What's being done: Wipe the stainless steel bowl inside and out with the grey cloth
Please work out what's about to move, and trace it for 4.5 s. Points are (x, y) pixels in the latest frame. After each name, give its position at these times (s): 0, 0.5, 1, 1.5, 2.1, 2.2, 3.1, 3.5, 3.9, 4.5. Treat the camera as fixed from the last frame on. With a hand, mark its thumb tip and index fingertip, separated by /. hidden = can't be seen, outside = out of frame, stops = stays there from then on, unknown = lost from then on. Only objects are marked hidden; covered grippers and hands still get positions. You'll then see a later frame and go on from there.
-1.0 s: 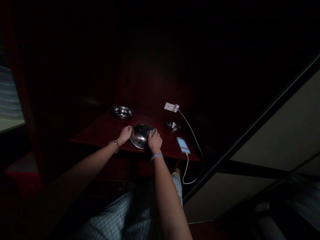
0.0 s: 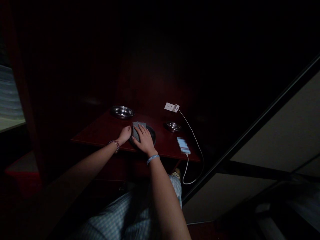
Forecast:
grey cloth: (138, 129) (137, 129) (137, 131) (143, 130) (149, 128) (148, 127) (146, 126) (147, 127) (145, 127) (144, 127)
right hand: (132, 137)/(134, 126) (133, 136)/(132, 127) (135, 131)/(135, 126) unknown

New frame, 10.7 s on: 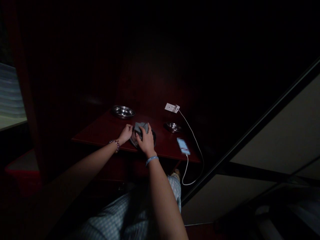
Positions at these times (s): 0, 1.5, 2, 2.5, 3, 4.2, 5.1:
grey cloth: (141, 128) (153, 130) stops
right hand: (136, 134)/(139, 127) (151, 134)/(155, 131) stops

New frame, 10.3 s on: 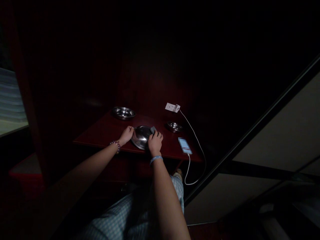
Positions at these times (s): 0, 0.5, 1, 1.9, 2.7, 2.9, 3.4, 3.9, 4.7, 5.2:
grey cloth: (153, 130) (152, 130) (143, 129) stops
right hand: (152, 135)/(154, 131) (151, 134)/(153, 130) (141, 134)/(141, 128) (141, 134)/(140, 128) (143, 133)/(143, 128) stops

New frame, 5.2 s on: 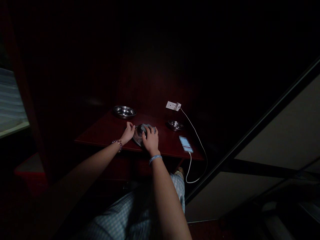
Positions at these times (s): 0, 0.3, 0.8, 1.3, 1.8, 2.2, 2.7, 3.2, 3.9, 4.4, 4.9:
right hand: (143, 132)/(144, 126) (143, 132)/(144, 126) (143, 132)/(144, 126) (143, 132)/(144, 126) (143, 132)/(144, 127) (143, 132)/(144, 126) (143, 132)/(144, 127) (143, 132)/(144, 127) (143, 132)/(144, 127) (143, 132)/(144, 127) (152, 130)/(153, 124)

